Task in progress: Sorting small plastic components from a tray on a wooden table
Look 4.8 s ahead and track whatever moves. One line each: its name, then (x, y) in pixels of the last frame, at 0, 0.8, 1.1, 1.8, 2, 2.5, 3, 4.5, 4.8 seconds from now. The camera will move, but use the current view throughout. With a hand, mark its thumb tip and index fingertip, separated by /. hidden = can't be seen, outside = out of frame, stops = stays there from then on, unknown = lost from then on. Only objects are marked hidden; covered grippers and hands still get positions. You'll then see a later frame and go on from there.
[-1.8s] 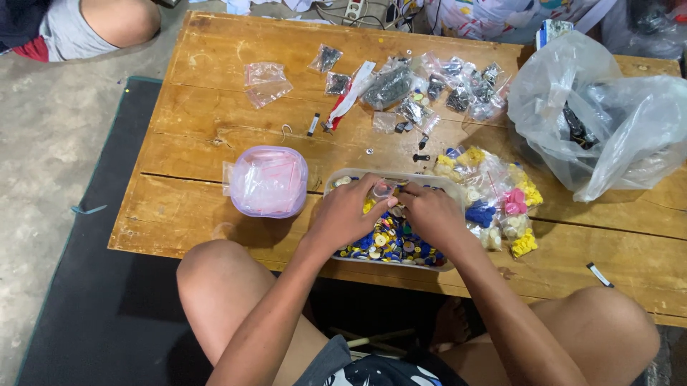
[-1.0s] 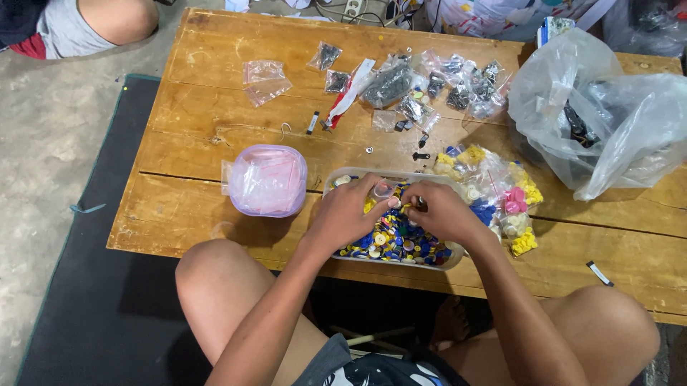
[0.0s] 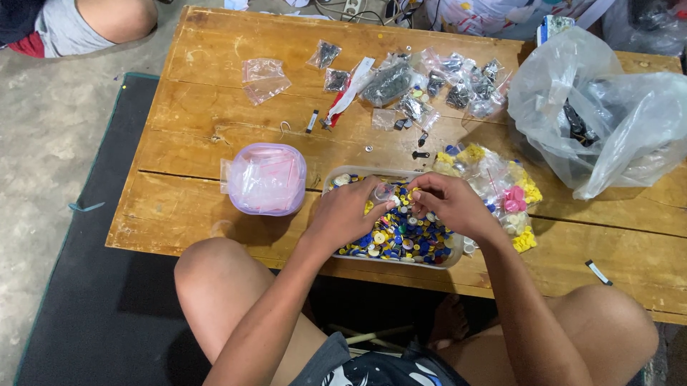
small clear zip bag of yellow buttons: (382, 194) (382, 195) (381, 195) (384, 197) (387, 205) (395, 210) (400, 210) (378, 184) (377, 184)
left hand: (386, 206)/(379, 192) (387, 208)/(379, 195) (387, 207)/(379, 196) (388, 208)/(381, 195) (393, 216)/(385, 202) (403, 223)/(398, 205) (404, 221)/(397, 210) (397, 193)/(384, 181) (394, 190)/(385, 177)
right hand: (414, 195)/(408, 192) (416, 196)/(408, 189) (416, 195)/(407, 189) (413, 199)/(405, 192) (418, 195)/(409, 189) (406, 205)/(399, 202) (429, 203)/(410, 197) (420, 198)/(409, 189) (413, 216)/(410, 208)

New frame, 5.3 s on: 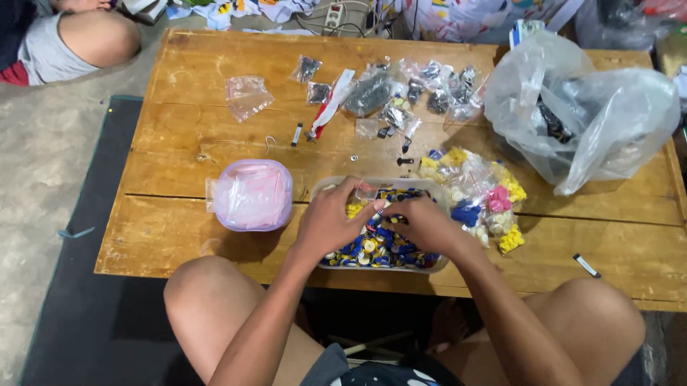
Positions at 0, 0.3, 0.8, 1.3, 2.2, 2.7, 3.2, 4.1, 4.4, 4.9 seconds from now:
small clear zip bag of yellow buttons: (363, 196) (363, 199) (362, 200) (362, 201) (382, 215) (375, 205) (366, 201) stops
left hand: (381, 203)/(369, 190) (378, 207)/(368, 193) (377, 206)/(366, 194) (374, 209)/(366, 194) (391, 228)/(384, 209) (388, 212)/(380, 203) (383, 204)/(370, 193) stops
right hand: (386, 223)/(379, 213) (393, 210)/(379, 195) (396, 210)/(384, 206) (389, 218)/(380, 215) (393, 207)/(383, 198) (410, 192)/(400, 184) (401, 219)/(395, 204) (393, 212)/(380, 203) (400, 205)/(384, 195) (407, 202)/(390, 195)

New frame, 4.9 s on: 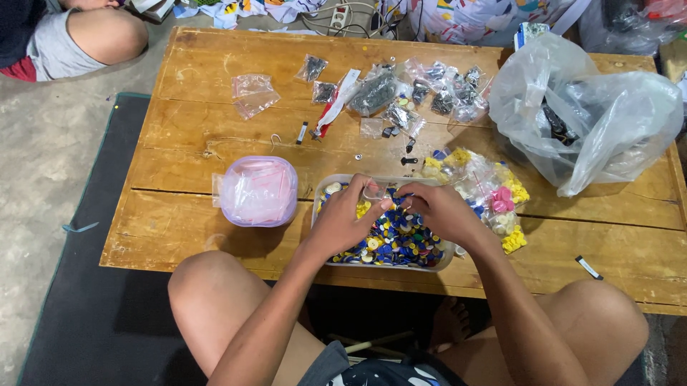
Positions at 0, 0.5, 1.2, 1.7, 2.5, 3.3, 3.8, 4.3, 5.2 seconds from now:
small clear zip bag of yellow buttons: (371, 197) (371, 198) (370, 197) (371, 197) (371, 197) (372, 199) (382, 207) (372, 199) (374, 200)
left hand: (388, 202)/(374, 192) (388, 203)/(374, 194) (386, 201)/(373, 193) (388, 202)/(375, 193) (387, 202)/(375, 194) (388, 205)/(376, 194) (388, 221)/(379, 199) (380, 208)/(371, 195) (381, 211)/(372, 198)
right hand: (412, 199)/(395, 192) (408, 225)/(402, 209) (399, 222)/(385, 204) (395, 213)/(388, 200) (414, 206)/(395, 196) (413, 192)/(401, 188) (395, 204)/(387, 192) (401, 210)/(391, 203) (405, 213)/(392, 205)

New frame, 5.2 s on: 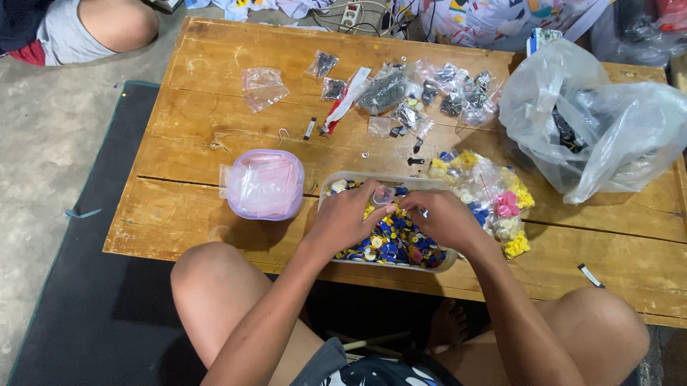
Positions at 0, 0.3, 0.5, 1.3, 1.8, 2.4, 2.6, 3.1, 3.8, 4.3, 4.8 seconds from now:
small clear zip bag of yellow buttons: (381, 198) (381, 199) (382, 199) (383, 200) (395, 213) (393, 212) (385, 203) stops
left hand: (388, 209)/(379, 196) (389, 210)/(378, 196) (389, 210)/(379, 197) (389, 212)/(380, 199) (396, 229)/(390, 209) (399, 226)/(394, 209) (393, 211)/(388, 200) (392, 211)/(385, 199) stops
right hand: (411, 212)/(398, 205) (414, 204)/(402, 197) (418, 197)/(411, 189) (417, 198)/(413, 186) (409, 210)/(397, 196) (413, 203)/(403, 191) (413, 202)/(402, 195) (400, 230)/(390, 213) (417, 205)/(400, 193) (409, 200)/(400, 193) (400, 233)/(395, 230)

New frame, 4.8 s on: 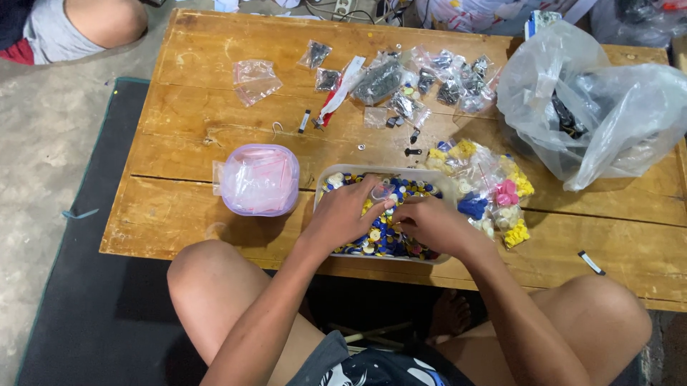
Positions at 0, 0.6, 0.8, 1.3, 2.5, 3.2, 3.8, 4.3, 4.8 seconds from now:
small clear zip bag of yellow buttons: (379, 193) (390, 204) (380, 193) (370, 183) (367, 184) (388, 204) (396, 203) stops
left hand: (387, 203)/(379, 190) (397, 218)/(390, 199) (386, 201)/(384, 190) (379, 191)/(373, 179) (377, 190)/(369, 179) (394, 220)/(390, 199) (400, 229)/(399, 190) (401, 217)/(397, 215) (399, 221)/(396, 211)
right hand: (398, 225)/(393, 222) (407, 198)/(396, 188) (417, 189)/(406, 183) (359, 241)/(349, 238) (382, 213)/(375, 210) (394, 197)/(386, 197) (409, 196)/(402, 193) (409, 203)/(405, 201) (410, 216)/(396, 207)

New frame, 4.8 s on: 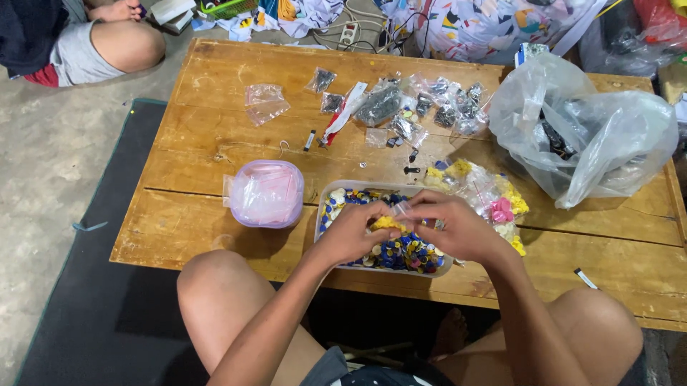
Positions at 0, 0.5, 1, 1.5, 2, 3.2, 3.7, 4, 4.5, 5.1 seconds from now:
small clear zip bag of yellow buttons: (393, 219) (397, 218) (395, 222) (388, 217) (385, 207) (370, 200) stops
left hand: (397, 231)/(394, 222) (402, 238)/(395, 230) (395, 241)/(398, 223) (399, 240)/(400, 198) (395, 217)/(392, 195) (388, 203)/(381, 193) stops
right hand: (407, 226)/(394, 218) (409, 219)/(396, 211) (406, 221)/(391, 210) (388, 234)/(377, 208) (411, 199)/(403, 192) (405, 219)/(386, 204) (412, 221)/(389, 202) (415, 218)/(390, 207) (406, 216)/(395, 206) (405, 219)/(400, 218)

